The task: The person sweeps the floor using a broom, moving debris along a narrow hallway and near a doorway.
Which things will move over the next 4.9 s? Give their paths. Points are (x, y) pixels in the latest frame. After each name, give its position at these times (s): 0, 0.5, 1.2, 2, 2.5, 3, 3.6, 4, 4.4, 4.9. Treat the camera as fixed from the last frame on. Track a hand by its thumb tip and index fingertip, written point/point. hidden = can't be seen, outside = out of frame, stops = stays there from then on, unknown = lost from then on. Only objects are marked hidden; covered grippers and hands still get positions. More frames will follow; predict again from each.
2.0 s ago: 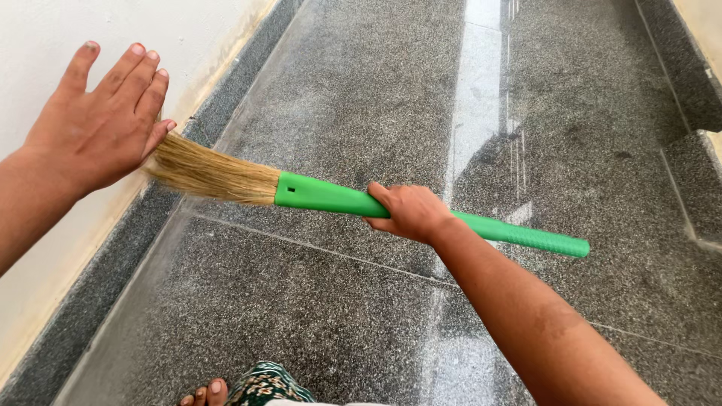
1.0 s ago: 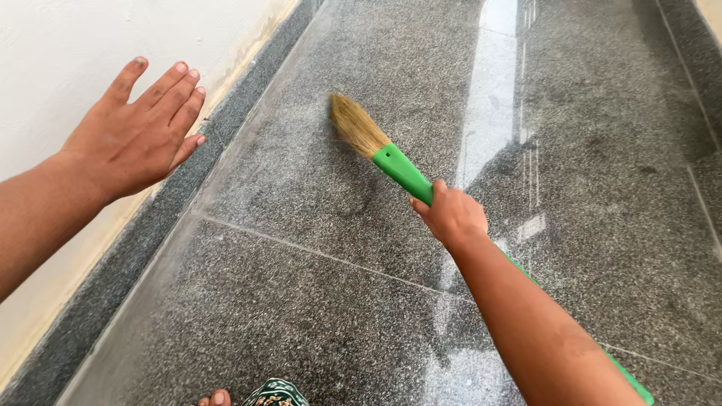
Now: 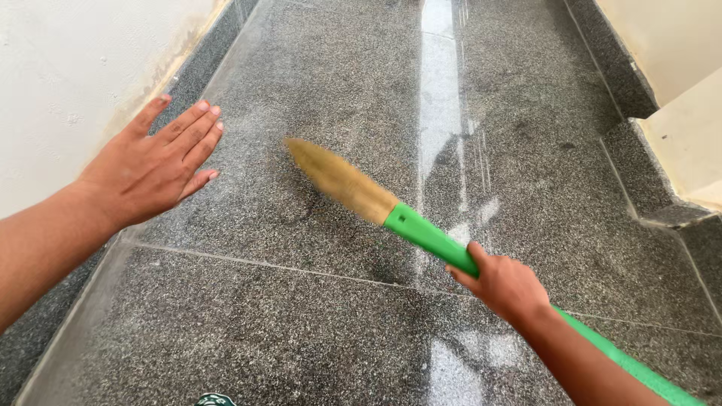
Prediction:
grass broom with green handle: (440, 245) (448, 284) (456, 364) (524, 391) (561, 273) (573, 368) outside (502, 311) (509, 242) (656, 346)
left hand: (213, 174)/(219, 122) (256, 176)/(264, 125) (392, 244)/(417, 197) (390, 217)/(414, 172) (415, 216)/(444, 169) (469, 195)/(488, 143) (469, 174)/(502, 122) (503, 168)/(537, 120) (500, 162)/(527, 113) (481, 142)/(510, 93)
right hand: (453, 267)/(478, 267) (457, 306)/(481, 293) (474, 379)/(498, 366) outside (552, 296)/(582, 304) (573, 399)/outside outside (495, 323)/(510, 341) (496, 253)/(509, 272) (629, 350)/(657, 374)

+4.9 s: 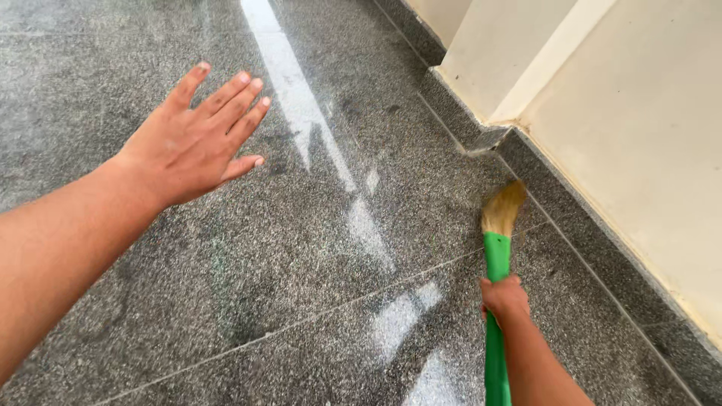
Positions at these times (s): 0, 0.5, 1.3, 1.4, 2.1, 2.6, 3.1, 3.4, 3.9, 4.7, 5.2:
grass broom with green handle: (498, 265) (380, 206) (353, 170) (373, 149) (462, 172) (361, 133) (430, 158) (351, 136) (197, 200) (113, 158) (114, 211)
left hand: (262, 161)/(268, 97) (276, 189)/(287, 133) (242, 105)/(254, 50) (244, 96)/(262, 46) (298, 50)/(304, 5) (299, 84)/(301, 45) (286, 89)/(292, 50) (281, 80)/(282, 44) (161, 63)/(173, 16) outside outside
right hand: (482, 279)/(505, 286) (376, 234)/(395, 227) (350, 191)/(369, 181) (373, 171)/(391, 161) (455, 184)/(476, 179) (362, 148)/(377, 143) (427, 171)/(443, 171) (353, 153)/(366, 148) (231, 213)/(223, 186) (138, 167)/(139, 145) (148, 216)/(147, 197)

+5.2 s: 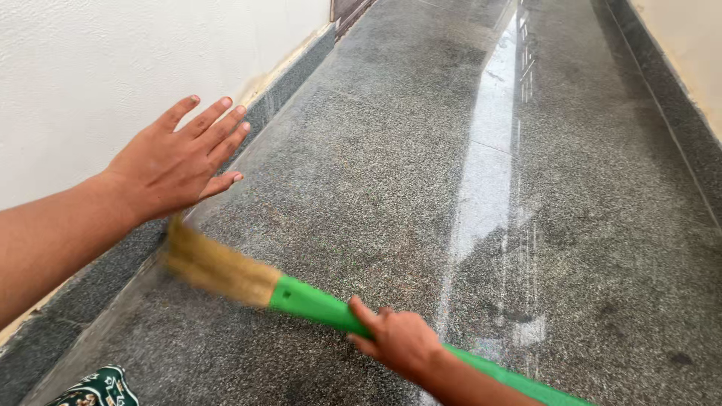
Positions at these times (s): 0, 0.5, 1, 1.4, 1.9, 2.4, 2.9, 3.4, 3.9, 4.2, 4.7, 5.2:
grass broom with green handle: (327, 310) (405, 248) (361, 365) (466, 290) (398, 400) (514, 301) outside (588, 363) outside outside outside (687, 313)
left hand: (230, 180)/(241, 124) (267, 193)/(281, 139) (299, 201)/(313, 149) (336, 226)/(355, 176) (388, 271)/(420, 233) (389, 264)/(418, 228) (410, 281)/(438, 239) (470, 290)/(501, 249) (503, 306)/(541, 269) (554, 324)/(593, 283) (557, 334)/(596, 300) (653, 368)/(613, 307)
right hand: (350, 338)/(357, 308) (408, 272)/(426, 266) (390, 393)/(390, 347) (472, 314)/(488, 301) outside/(422, 381) (523, 333)/(541, 324) outside (597, 396)/(620, 405) outside outside outside (656, 315)/(633, 323)

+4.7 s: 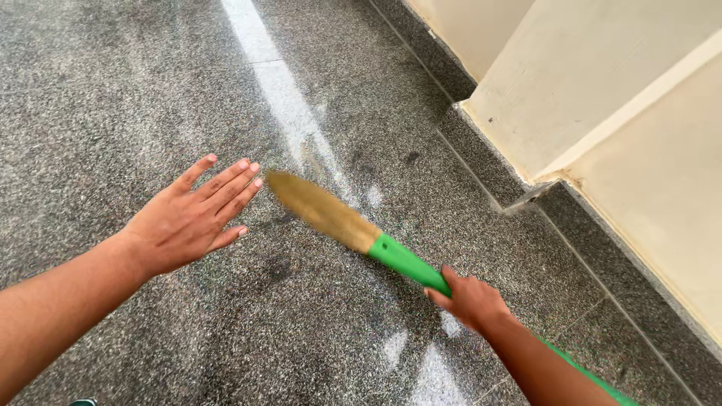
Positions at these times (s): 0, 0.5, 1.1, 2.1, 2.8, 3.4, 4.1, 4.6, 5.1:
grass broom with green handle: (419, 271) (346, 137) (304, 198) (269, 171) (244, 164) (365, 254) (337, 195) (302, 177) (323, 224)
left hand: (243, 234)/(258, 180) (337, 199)/(310, 166) (242, 240)/(228, 222) (193, 219)/(169, 207) (196, 206)/(176, 197) (315, 277)/(304, 251) (275, 228)/(255, 211) (267, 216)/(247, 207) (258, 257)/(240, 234)
right hand: (425, 291)/(446, 287) (331, 153)/(334, 167) (361, 154)/(368, 172) (396, 188)/(408, 174) (403, 199)/(425, 164) (412, 195)/(433, 165) (417, 204)/(439, 173) (420, 210)/(442, 179) (412, 204)/(435, 174)

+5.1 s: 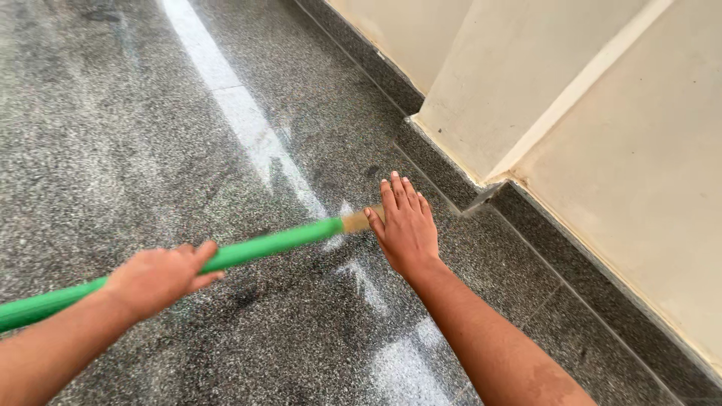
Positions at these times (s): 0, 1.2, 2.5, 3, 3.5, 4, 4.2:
grass broom with green handle: (285, 239) (85, 307) (135, 74) (233, 66) (298, 126) (278, 136) (281, 120)
left hand: (220, 278)/(201, 258) (55, 383)/(32, 374) (103, 130)/(72, 121) (156, 54)/(134, 48) (103, 57)/(89, 9) (107, 98)/(105, 58) (108, 101)/(104, 61)
right hand: (367, 211)/(386, 181) (309, 198)/(322, 164) (210, 103)/(237, 107) (190, 62)/(186, 72) (282, 118)/(277, 127) (268, 133)/(267, 145) (268, 122)/(269, 136)

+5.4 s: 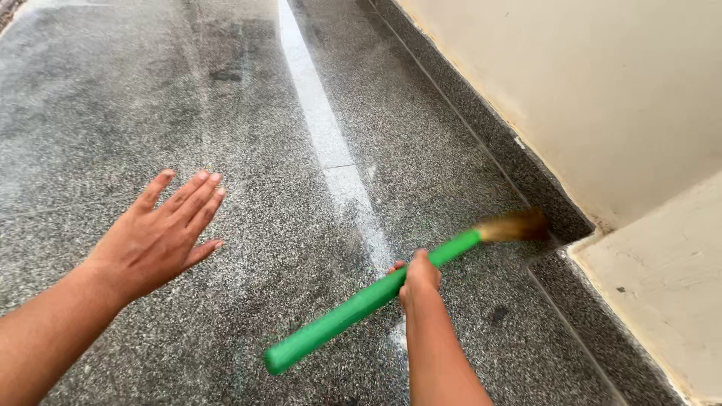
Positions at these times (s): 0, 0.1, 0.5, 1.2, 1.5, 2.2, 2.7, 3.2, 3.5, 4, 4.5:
grass broom with green handle: (437, 257) (416, 240) (419, 249) (330, 233) (330, 302) (272, 384) (272, 194) (355, 352) (370, 272) (228, 349) (307, 235)
left hand: (222, 246)/(226, 185) (213, 249)/(219, 191) (215, 239)/(218, 181) (200, 239)/(203, 181) (179, 239)/(180, 178) (160, 234)/(159, 173) (112, 243)/(104, 172) (129, 250)/(132, 185) (133, 257)/(134, 190) (122, 250)/(119, 185) (92, 274)/(87, 206)
right hand: (420, 250)/(412, 261) (406, 237)/(404, 248) (391, 243)/(388, 254) (306, 258)/(308, 270) (295, 310)/(286, 323) (220, 385)/(219, 394) (268, 236)/(290, 237) (384, 367)/(401, 347) (393, 299)/(412, 302) (274, 351)/(291, 329) (321, 266)/(343, 263)

